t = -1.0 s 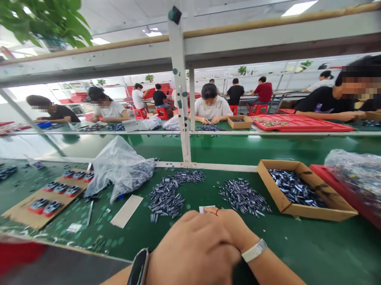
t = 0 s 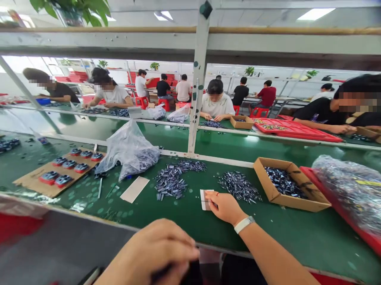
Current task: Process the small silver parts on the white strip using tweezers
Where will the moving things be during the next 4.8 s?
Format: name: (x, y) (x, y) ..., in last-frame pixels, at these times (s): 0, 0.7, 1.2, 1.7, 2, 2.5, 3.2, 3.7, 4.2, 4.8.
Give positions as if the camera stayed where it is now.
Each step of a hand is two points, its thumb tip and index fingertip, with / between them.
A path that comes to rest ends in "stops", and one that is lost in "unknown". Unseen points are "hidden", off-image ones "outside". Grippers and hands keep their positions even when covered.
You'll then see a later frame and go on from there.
black tweezers: (207, 201) (205, 199) (225, 181) (215, 182) (215, 185) (214, 187) (217, 183) (214, 187) (218, 183) (218, 183)
small silver-blue part: hidden hidden (200, 183) (203, 187) (205, 191) stops
left hand: (176, 256)/(189, 251) (184, 187)/(189, 184) (205, 184)/(206, 185) (200, 188)/(202, 190) (202, 191)/(202, 194) stops
right hand: (205, 205)/(203, 199) (210, 200)/(202, 193) (223, 175)/(216, 180) (210, 183)/(211, 184) (211, 190)/(211, 186) (211, 191)/(210, 187) (213, 186)/(214, 185) (210, 190)/(210, 188) (213, 185)/(214, 183) (213, 187)/(213, 185)

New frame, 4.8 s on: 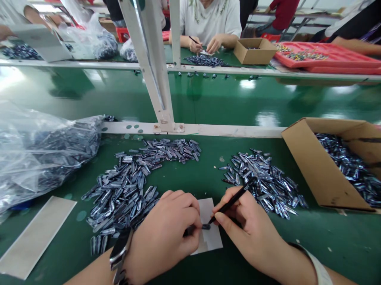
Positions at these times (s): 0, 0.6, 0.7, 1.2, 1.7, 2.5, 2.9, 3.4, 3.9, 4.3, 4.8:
black tweezers: (231, 202) (236, 203) (236, 205) (299, 188) (237, 215) (227, 213) (225, 212) (226, 212) (234, 201) (233, 202) (234, 205)
small silver-blue part: hidden hidden hidden hidden (190, 204) (199, 222) (205, 227) (206, 227) stops
left hand: (191, 228)/(196, 237) (193, 229)/(201, 237) (193, 229)/(201, 239) (154, 168)/(158, 169) (181, 199)/(184, 206) (190, 221)/(196, 220) (194, 228)/(194, 237) (195, 227)/(197, 241) (194, 224)/(195, 239) (194, 226)/(197, 241) (194, 230)/(203, 235)
right hand: (218, 211)/(220, 209) (223, 214)/(225, 209) (222, 215)/(223, 212) (256, 191)/(263, 185) (226, 227)/(226, 218) (219, 230)/(217, 222) (216, 230)/(215, 221) (217, 228)/(217, 221) (219, 210)/(222, 207) (218, 212)/(222, 208) (220, 216)/(219, 213)

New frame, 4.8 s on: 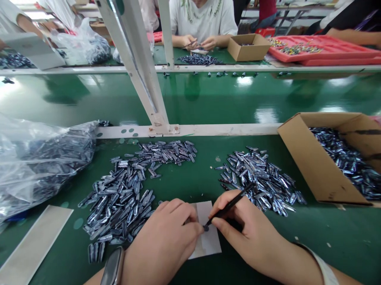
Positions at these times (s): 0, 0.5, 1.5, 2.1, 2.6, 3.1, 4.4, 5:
black tweezers: (229, 206) (261, 190) (254, 189) (222, 219) (222, 218) (220, 218) (225, 208) (227, 208)
small silver-blue part: (205, 228) (221, 203) hidden hidden hidden hidden hidden hidden
small silver-blue part: hidden hidden (155, 178) (195, 228) (201, 231) stops
left hand: (191, 232)/(200, 237) (180, 204)/(189, 205) (155, 181)/(159, 184) (186, 225)/(194, 231) (190, 230)/(192, 241) (194, 232)/(189, 249) (193, 232)/(192, 246) (193, 232)/(193, 244)
right hand: (216, 218)/(214, 215) (236, 196)/(236, 195) (231, 198)/(234, 190) (215, 235)/(214, 224) (215, 235)/(214, 224) (213, 235)/(212, 227) (214, 216)/(221, 209) (216, 217)/(221, 211)

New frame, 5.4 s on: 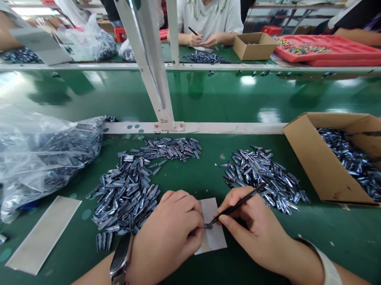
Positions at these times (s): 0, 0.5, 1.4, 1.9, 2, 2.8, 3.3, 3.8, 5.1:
black tweezers: (237, 205) (237, 205) (245, 226) (252, 235) (254, 232) (254, 226) (284, 190) (231, 219) (229, 216)
small silver-blue part: hidden hidden hidden hidden hidden hidden hidden (201, 223) (211, 228)
left hand: (197, 226)/(198, 238) (196, 226)/(200, 236) (198, 224)/(201, 234) (201, 231)/(202, 241) (202, 230)/(202, 239) (200, 219)/(204, 224) (154, 171)/(156, 177) (192, 225)/(204, 228) (204, 227)/(202, 237)
right hand: (223, 214)/(227, 211) (223, 214)/(225, 210) (226, 229)/(229, 237) (230, 234)/(235, 246) (233, 233)/(238, 244) (238, 225)/(243, 233) (249, 194)/(257, 188) (224, 237)/(224, 225) (221, 231)/(221, 223)

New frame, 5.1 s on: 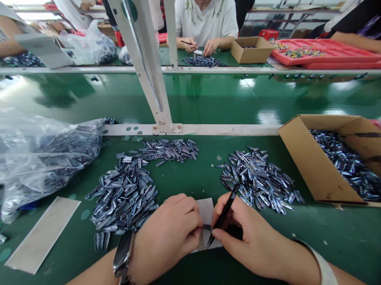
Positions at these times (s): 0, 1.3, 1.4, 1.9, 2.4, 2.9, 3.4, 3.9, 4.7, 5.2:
black tweezers: (223, 215) (230, 202) (231, 202) (232, 203) (233, 205) (293, 172) (239, 195) (207, 242) (237, 196) (233, 198)
small white sheet with beige strip: (204, 225) (204, 225) (204, 225) (204, 225) (204, 225) (204, 225) (204, 225) (201, 226) (217, 238) (217, 238)
left hand: (200, 227)/(197, 236) (196, 228)/(199, 238) (196, 227)/(199, 238) (197, 231)/(203, 239) (198, 235)/(208, 236) (159, 172)/(160, 164) (160, 178)/(165, 183) (192, 211)/(203, 214) (194, 235)/(200, 235) (195, 229)/(198, 236)
right hand: (216, 230)/(215, 222) (220, 211)/(224, 204) (219, 211)/(223, 205) (219, 215)/(221, 209) (223, 215)/(222, 211) (260, 176)/(268, 175) (226, 205)/(225, 199) (213, 278)/outside (225, 199)/(226, 195) (220, 207)/(224, 199)

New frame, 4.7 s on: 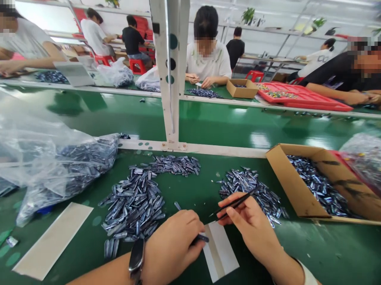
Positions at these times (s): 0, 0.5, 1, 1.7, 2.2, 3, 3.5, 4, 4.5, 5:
black tweezers: (235, 203) (231, 208) (229, 209) (229, 205) (230, 205) (227, 213) (228, 213) (229, 214) (231, 214) (266, 193)
left hand: (198, 242)/(204, 240) (199, 237)/(202, 242) (196, 234)/(204, 240) (194, 235)/(198, 245) (196, 232)/(199, 243) (196, 233)/(201, 243) (197, 233)/(202, 242) (194, 233)/(201, 243) (196, 238)/(203, 249) (178, 203)/(180, 209)
right hand: (226, 205)/(227, 204) (222, 215)/(224, 209) (219, 213)/(223, 209) (217, 212)/(224, 208) (217, 213)/(224, 208) (216, 220)/(222, 216) (215, 220)/(222, 216) (215, 220)/(221, 217) (218, 222)/(219, 217) (246, 193)/(252, 190)

